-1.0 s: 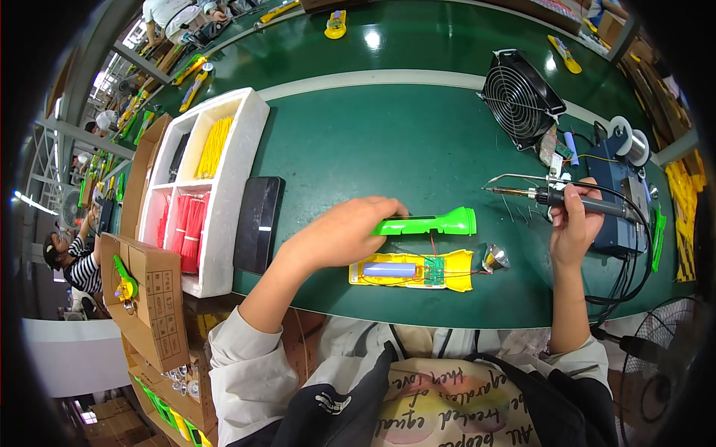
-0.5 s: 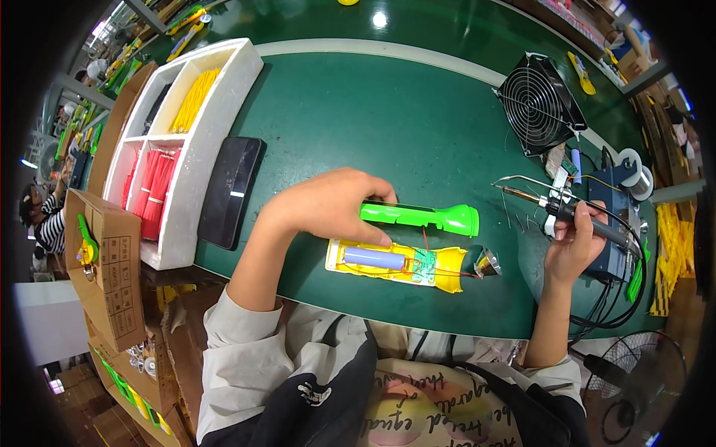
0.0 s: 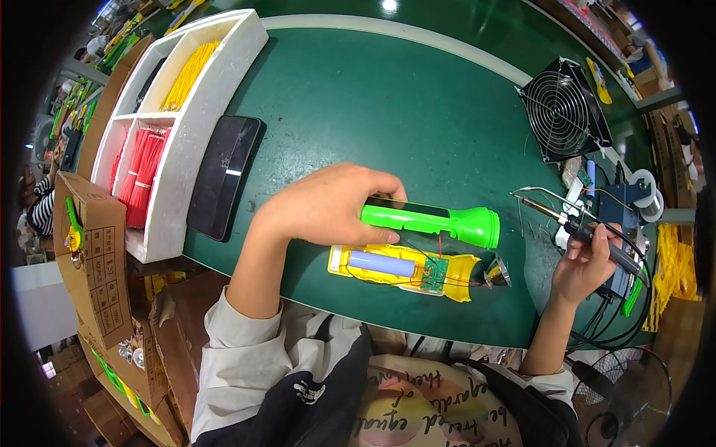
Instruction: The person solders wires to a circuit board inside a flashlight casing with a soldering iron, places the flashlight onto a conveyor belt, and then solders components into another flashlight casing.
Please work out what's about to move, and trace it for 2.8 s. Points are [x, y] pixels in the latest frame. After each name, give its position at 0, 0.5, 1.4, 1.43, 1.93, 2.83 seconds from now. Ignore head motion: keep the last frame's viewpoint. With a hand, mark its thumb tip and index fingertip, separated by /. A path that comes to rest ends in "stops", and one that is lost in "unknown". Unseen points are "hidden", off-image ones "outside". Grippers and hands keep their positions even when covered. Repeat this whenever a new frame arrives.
green flashlight casing half: [432, 220] [431, 221] [430, 217] [430, 217] [427, 220] [428, 254]
left hand: [394, 239]/[391, 211] [408, 250]/[398, 211] [408, 243]/[397, 208] [409, 243]/[397, 208] [402, 244]/[394, 210] [402, 275]/[402, 231]

